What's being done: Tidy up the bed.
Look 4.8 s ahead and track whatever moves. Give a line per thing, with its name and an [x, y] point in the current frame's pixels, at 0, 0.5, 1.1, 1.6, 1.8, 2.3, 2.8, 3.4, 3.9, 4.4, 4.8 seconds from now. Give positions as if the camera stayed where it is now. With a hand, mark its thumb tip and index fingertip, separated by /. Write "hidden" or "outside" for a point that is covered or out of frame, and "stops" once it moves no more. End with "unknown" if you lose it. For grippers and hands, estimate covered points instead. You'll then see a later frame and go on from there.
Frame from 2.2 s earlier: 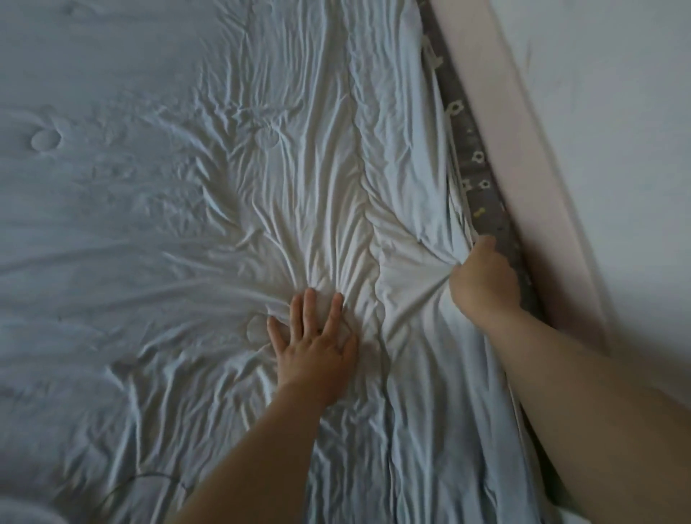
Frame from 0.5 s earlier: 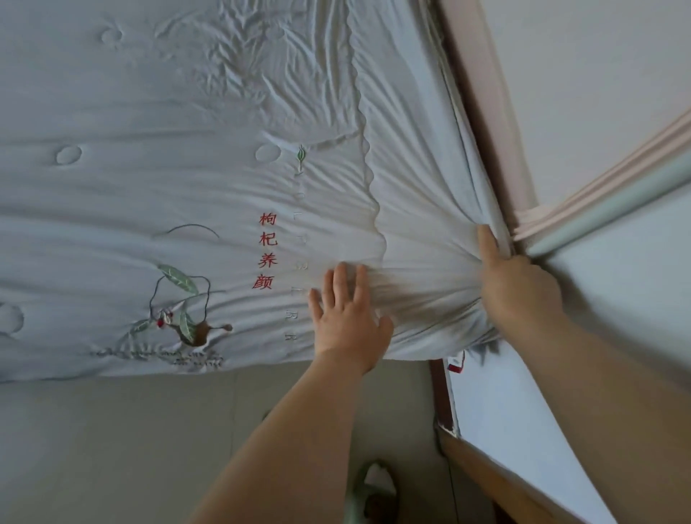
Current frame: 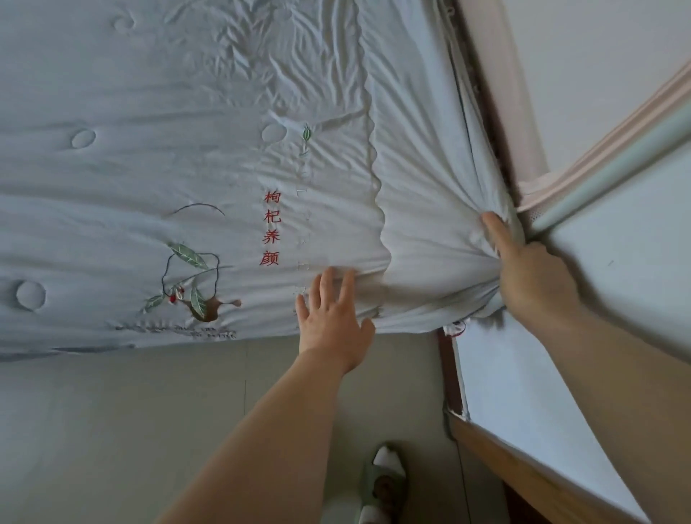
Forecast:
light grey quilt: [254, 173] [240, 188] outside outside outside outside outside outside outside outside outside
left hand: [369, 313]/[348, 263] [355, 317]/[340, 275] [123, 327]/[128, 302] outside outside outside outside outside outside outside outside
right hand: [514, 257]/[490, 207] [497, 267]/[493, 207] [240, 282]/[233, 238] outside outside outside outside outside outside outside outside

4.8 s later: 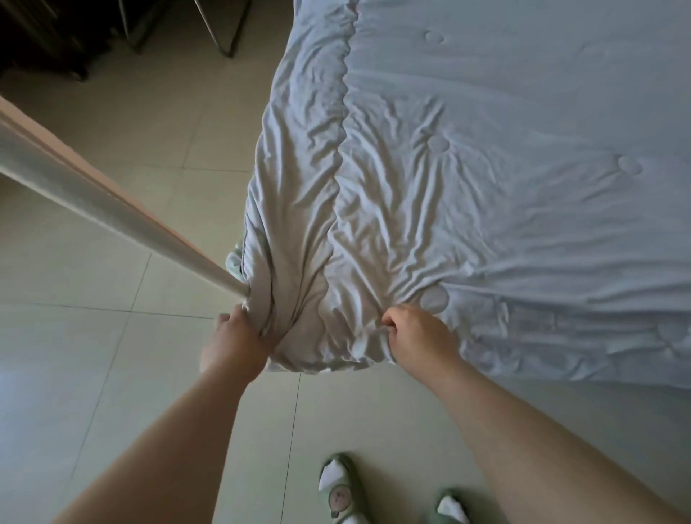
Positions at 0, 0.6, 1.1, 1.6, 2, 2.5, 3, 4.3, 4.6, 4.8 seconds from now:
light grey quilt: [475, 194] [484, 253] [447, 285] [450, 270] [577, 69] stops
left hand: [271, 329]/[248, 325] [277, 369]/[259, 379] [270, 415]/[258, 403] [269, 340]/[250, 345] [307, 330]/[305, 325] unknown
right hand: [395, 323]/[383, 318] [426, 353]/[419, 350] [415, 371]/[407, 368] [411, 355]/[405, 353] [492, 298]/[480, 293] unknown

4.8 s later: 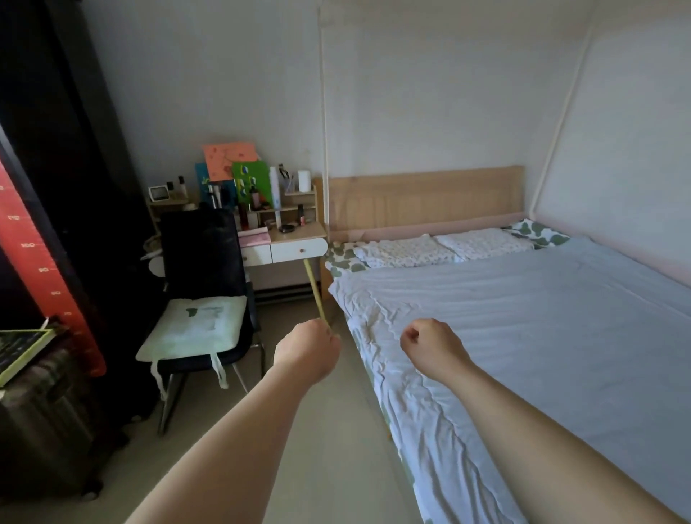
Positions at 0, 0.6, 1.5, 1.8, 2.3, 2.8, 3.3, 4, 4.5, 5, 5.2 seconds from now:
light grey quilt: [534, 351] [534, 351] [534, 351] [534, 351] [534, 351] [534, 351] [413, 269] [407, 279] [404, 290] [405, 300] [408, 292]
left hand: [332, 330]/[326, 338] [321, 256]/[317, 264] [333, 235]/[331, 239] [345, 243]/[346, 247] [355, 244]/[354, 247] [362, 257]/[364, 257] [375, 269]/[377, 267] [361, 271]/[367, 271] [342, 278]/[345, 278] [339, 284]/[343, 277] [351, 278]/[354, 268]
right hand: [408, 336]/[411, 349] [368, 263]/[369, 272] [366, 244]/[364, 249] [371, 257]/[370, 264] [384, 254]/[382, 260] [380, 267]/[377, 271] [378, 279]/[377, 283] [375, 281]/[373, 285] [359, 297]/[361, 299] [355, 305]/[363, 305] [370, 297]/[375, 298]

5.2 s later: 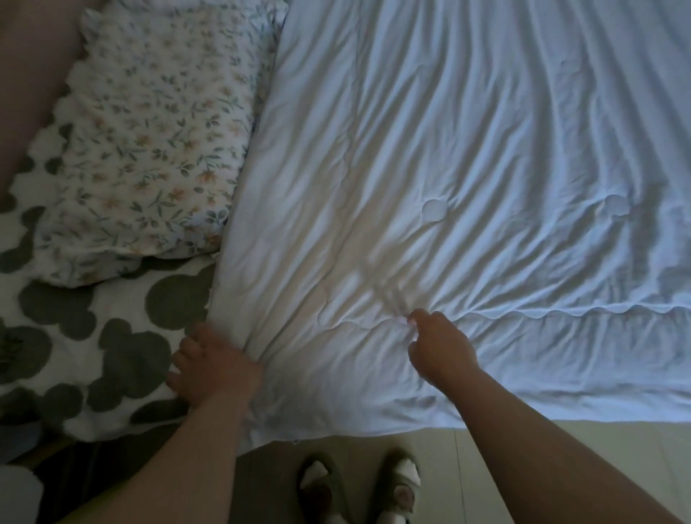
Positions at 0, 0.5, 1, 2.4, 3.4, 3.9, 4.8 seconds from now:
light grey quilt: [459, 211] [475, 139] [475, 139] [390, 43] [385, 31] [414, 76] [514, 190]
left hand: [250, 360]/[193, 328] [265, 167]/[242, 151] [265, 74]/[260, 81] [269, 26]/[259, 41] [275, 95]/[257, 85] [299, 220]/[277, 203] [452, 311]/[422, 271]
right hand: [423, 335]/[408, 316] [373, 174]/[362, 157] [326, 75]/[320, 64] [315, 74]/[308, 54] [325, 97]/[318, 83] [340, 206]/[347, 170] [453, 283]/[472, 247]

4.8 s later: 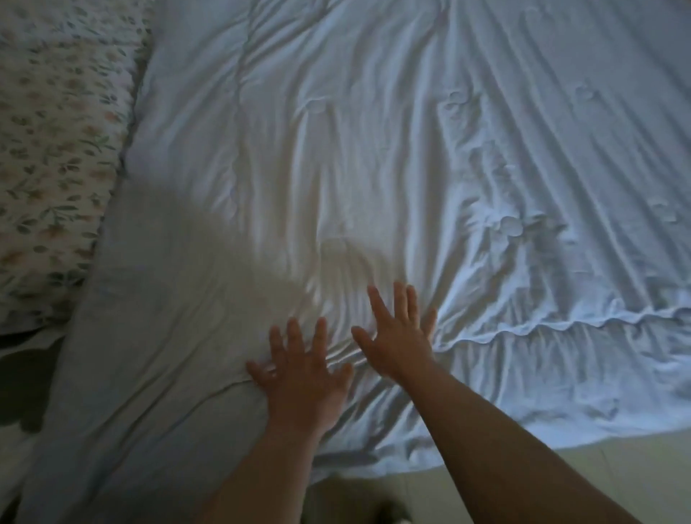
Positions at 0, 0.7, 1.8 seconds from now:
light grey quilt: [399, 221] [542, 252] [603, 164]
left hand: [351, 357]/[319, 315] [518, 348]/[472, 316] [550, 396]/[506, 381]
right hand: [353, 325]/[372, 281] [533, 320]/[530, 284] outside

